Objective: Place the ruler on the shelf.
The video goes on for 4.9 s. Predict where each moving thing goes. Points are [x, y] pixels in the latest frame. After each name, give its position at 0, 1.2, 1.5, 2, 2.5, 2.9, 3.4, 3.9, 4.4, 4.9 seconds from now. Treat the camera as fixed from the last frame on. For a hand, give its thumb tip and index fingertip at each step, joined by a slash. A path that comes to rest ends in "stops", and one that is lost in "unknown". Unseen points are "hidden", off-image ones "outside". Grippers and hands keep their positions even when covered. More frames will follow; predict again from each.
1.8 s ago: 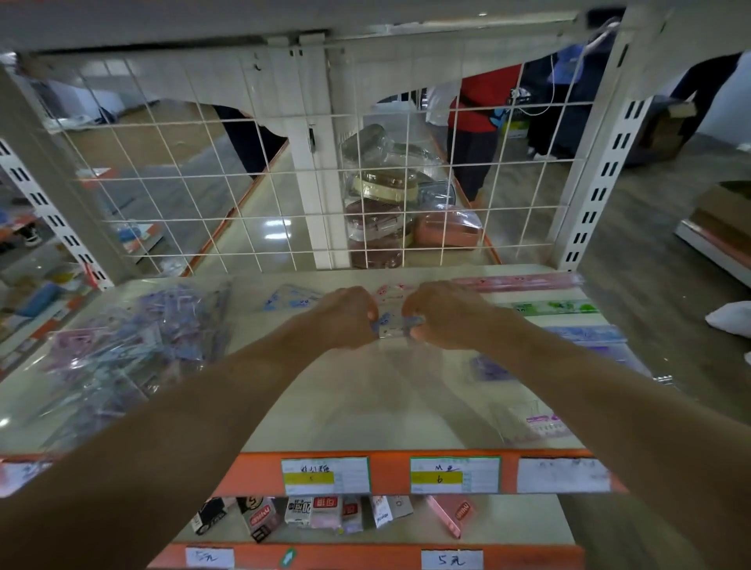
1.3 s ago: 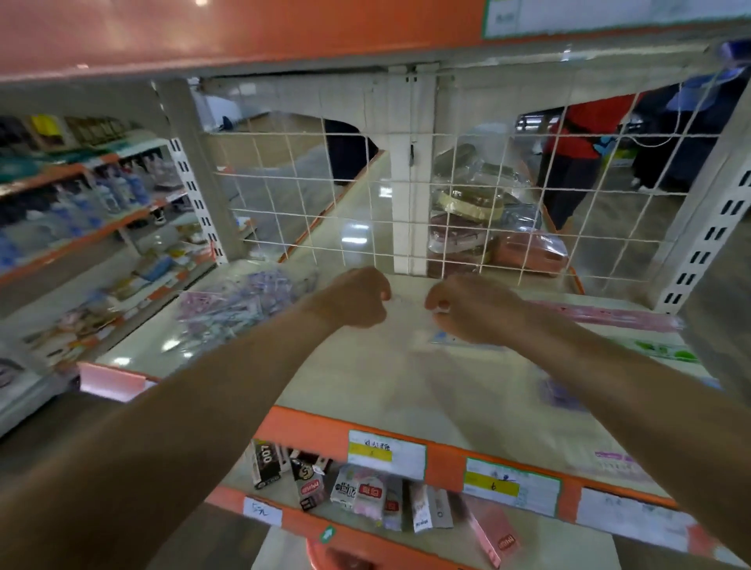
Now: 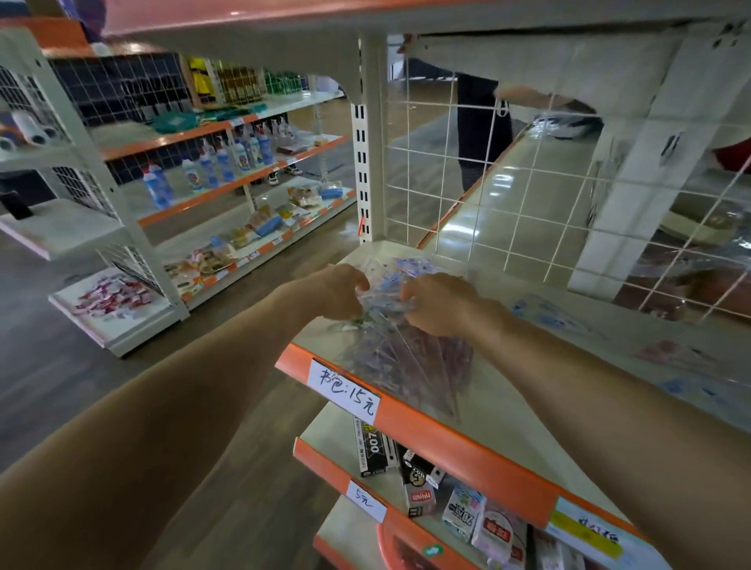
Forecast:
green patterned triangle ruler: hidden [675, 208] [746, 247] [653, 293] [540, 302] [534, 335] [522, 343] stops
long blue patterned triangle ruler: hidden outside outside [698, 259] [536, 257] [537, 286] [551, 301] [567, 316] outside outside
left hand: [355, 309]/[367, 285] [667, 246]/[679, 243] [722, 263]/[736, 262] [634, 277]/[639, 279] [516, 288]/[520, 282] [509, 325]/[509, 308] [497, 351]/[484, 343] [512, 319]/[516, 316] [675, 305]/[680, 308] outside
right hand: [410, 302]/[404, 295] [729, 216]/[719, 226] outside [708, 277]/[676, 279] [574, 325]/[576, 299] [558, 352]/[562, 343] [553, 361]/[557, 357] [581, 353]/[563, 301] outside outside

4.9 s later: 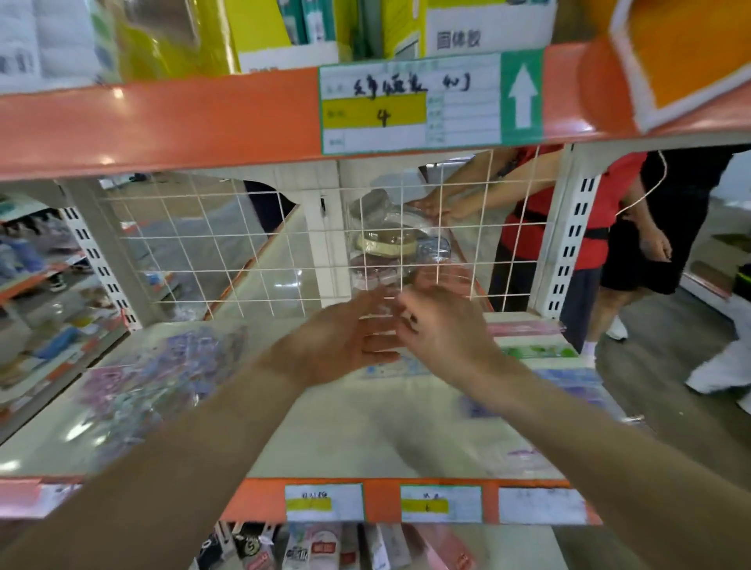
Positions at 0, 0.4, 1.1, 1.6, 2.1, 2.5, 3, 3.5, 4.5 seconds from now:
long blue patterned triangle ruler: [393, 308] [367, 334] [304, 304] [296, 337] stops
left hand: [388, 292]/[404, 309] [340, 334]/[358, 324] [279, 322]/[280, 300] [270, 335]/[272, 331] [279, 343]/[275, 335] [273, 342]/[270, 331] [149, 347]/[155, 331] [65, 413]/[81, 387] [166, 273]/[193, 320]
right hand: [394, 311]/[397, 308] [414, 307]/[397, 286] [326, 304]/[334, 290] [322, 328]/[322, 322] [319, 341]/[329, 339] [316, 339]/[326, 331] [211, 334]/[215, 324] [137, 455]/[156, 431] [235, 298]/[214, 297]

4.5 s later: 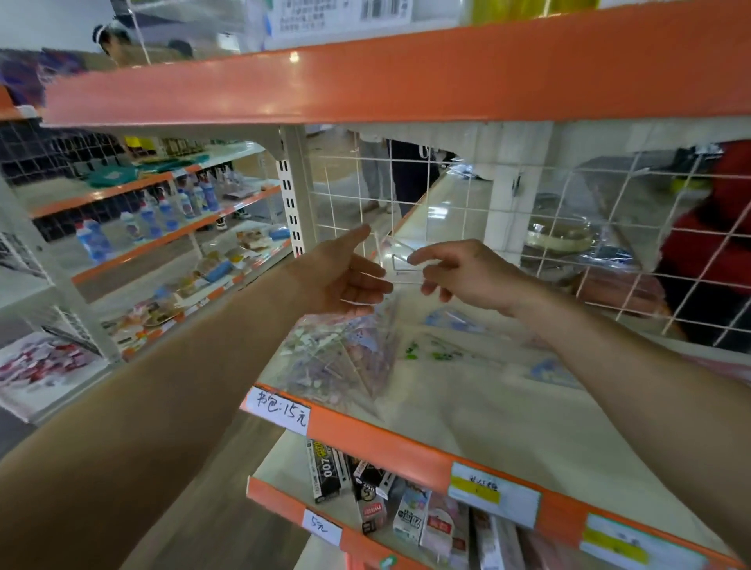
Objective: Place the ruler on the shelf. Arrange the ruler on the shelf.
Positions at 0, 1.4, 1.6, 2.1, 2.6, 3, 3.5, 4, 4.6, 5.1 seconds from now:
clear triangle ruler: [397, 261] [501, 327] [472, 347] [435, 389] [442, 395] [441, 389] [435, 394] stops
clear triangle ruler: hidden hidden hidden hidden hidden hidden hidden hidden [316, 339] [387, 276]
left hand: [372, 230]/[385, 279] [481, 325]/[485, 323] [422, 362]/[419, 347] [381, 377]/[385, 361] [416, 397]/[414, 373] [416, 391]/[409, 384] [379, 338]/[387, 331] [295, 322]/[305, 319] [299, 318]/[309, 320] [355, 279]/[365, 279]
right hand: [427, 265]/[407, 261] [556, 342]/[573, 344] [549, 363]/[559, 366] [487, 399]/[490, 415] [459, 404]/[457, 391] [457, 394]/[452, 387] [464, 356]/[449, 344] [324, 358]/[338, 352] [321, 353]/[341, 372] [421, 281]/[410, 286]

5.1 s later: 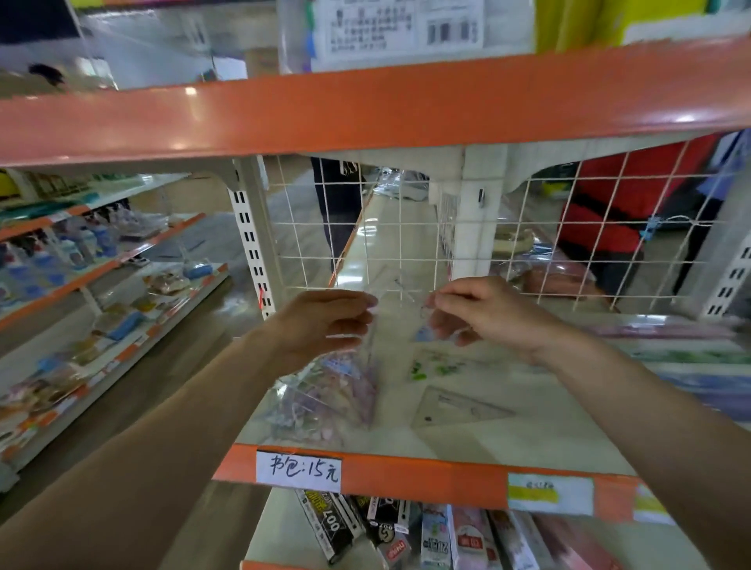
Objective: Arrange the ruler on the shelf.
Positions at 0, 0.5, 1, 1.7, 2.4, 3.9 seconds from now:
clear triangle ruler: [399, 300] [436, 286] [452, 389] [449, 404] [457, 415] [457, 415]
left hand: [366, 308]/[377, 307] [405, 303]/[417, 304] [432, 404]/[423, 391] [432, 416]/[411, 416] [331, 359]/[330, 345] [316, 339]/[321, 341]
right hand: [435, 299]/[423, 305] [503, 314]/[473, 294] [490, 399]/[475, 380] [479, 409]/[474, 406] [401, 365]/[394, 347] [389, 319]/[383, 314]

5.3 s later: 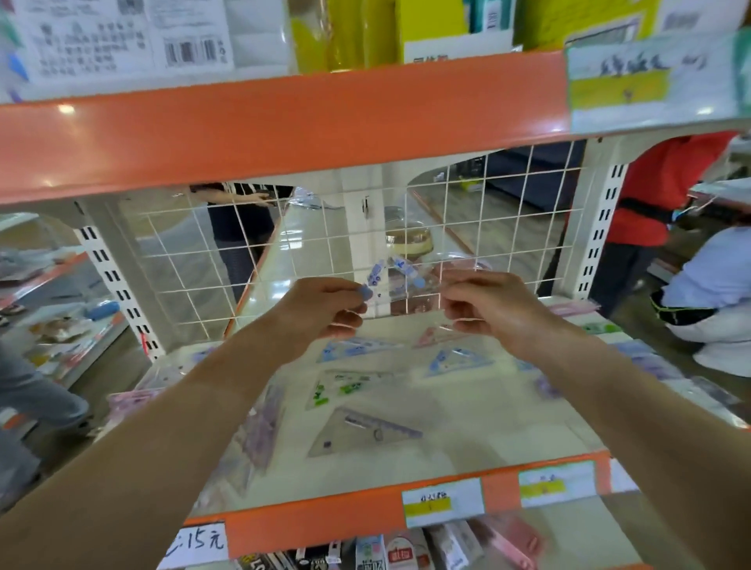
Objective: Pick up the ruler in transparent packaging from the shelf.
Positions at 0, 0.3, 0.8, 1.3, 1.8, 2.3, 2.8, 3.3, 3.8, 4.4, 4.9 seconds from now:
blue patterned triangle ruler: [397, 280] [441, 292] [467, 318] [469, 353] [463, 357] [453, 362] stops
clear triangle ruler: hidden hidden hidden hidden hidden hidden hidden hidden hidden [255, 362] [317, 333]
left hand: [365, 297]/[371, 298] [411, 311]/[409, 311] [434, 335]/[437, 324] [434, 367]/[436, 363] [434, 364]/[429, 360] [370, 342]/[368, 332] [206, 380]/[211, 365] [163, 415]/[170, 394] [191, 401]/[195, 383] [210, 368]/[216, 374] [263, 350]/[273, 343]
right hand: [441, 291]/[434, 292] [482, 303]/[478, 297] [499, 323]/[491, 309] [503, 353]/[505, 351] [496, 359]/[488, 357] [434, 336]/[427, 334] [294, 363]/[288, 362] [221, 383]/[240, 357] [247, 373]/[250, 367] [280, 365]/[271, 366] [372, 337]/[358, 335]

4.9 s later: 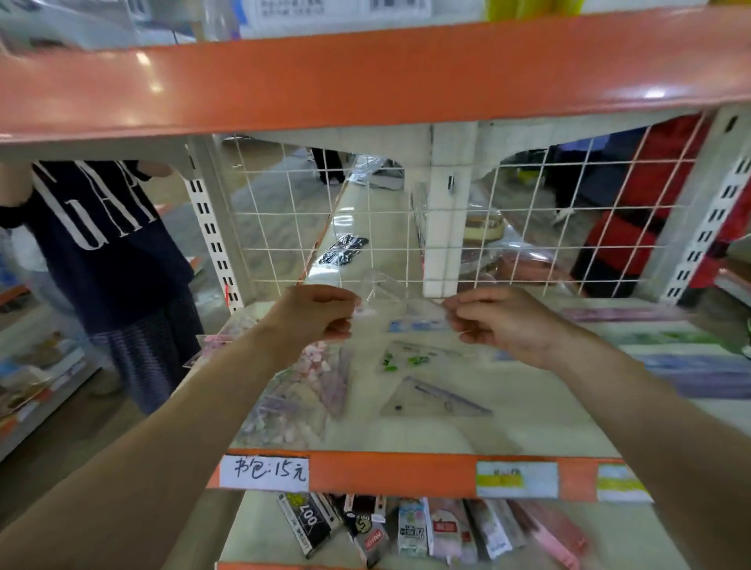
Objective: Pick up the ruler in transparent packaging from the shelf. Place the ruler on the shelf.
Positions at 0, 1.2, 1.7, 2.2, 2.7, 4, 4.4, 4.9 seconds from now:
clear triangle ruler: [393, 302] [426, 396] [422, 394] [428, 400] stops
pink patterned triangle ruler: hidden hidden hidden hidden hidden [342, 318] [365, 323] [387, 292]
left hand: [349, 310]/[359, 304] [383, 391]/[377, 406] [408, 408]/[390, 406] [358, 382]/[345, 353] [244, 359]/[242, 339] [325, 317]/[326, 327] [346, 333]/[343, 336] [388, 286]/[386, 283]
right hand: [455, 311]/[442, 307] [477, 396]/[473, 411] [447, 402]/[445, 394] [406, 368]/[400, 357] [308, 343]/[309, 319] [360, 303]/[363, 314] [390, 316]/[385, 305] [402, 304]/[401, 302]

